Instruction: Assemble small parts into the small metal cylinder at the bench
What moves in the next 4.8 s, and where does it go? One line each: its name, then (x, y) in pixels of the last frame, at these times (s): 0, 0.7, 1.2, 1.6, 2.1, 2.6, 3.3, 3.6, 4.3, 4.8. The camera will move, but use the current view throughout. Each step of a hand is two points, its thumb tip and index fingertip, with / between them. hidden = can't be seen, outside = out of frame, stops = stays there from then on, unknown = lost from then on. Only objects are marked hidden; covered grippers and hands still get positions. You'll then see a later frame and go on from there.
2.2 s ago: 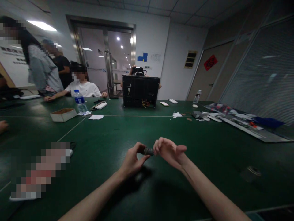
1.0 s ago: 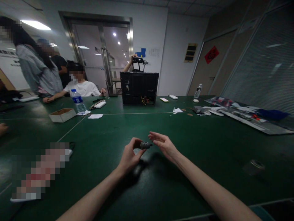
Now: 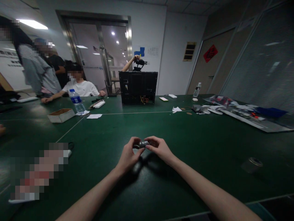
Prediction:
small metal cylinder: (143, 144) (144, 146) (144, 144) (144, 149) (144, 152) (144, 152) (143, 152) stops
left hand: (144, 148)/(142, 143) (144, 150)/(144, 144) (144, 149)/(146, 145) (145, 154)/(145, 149) (144, 157)/(144, 152) (143, 159)/(143, 153) stops
right hand: (146, 147)/(144, 141) (146, 145)/(146, 141) (145, 149)/(145, 141) (144, 153)/(143, 148) (145, 156)/(143, 150) (144, 150)/(144, 151) (145, 151)/(143, 151) (144, 151)/(142, 151) (143, 153)/(139, 151) (143, 153)/(141, 153)

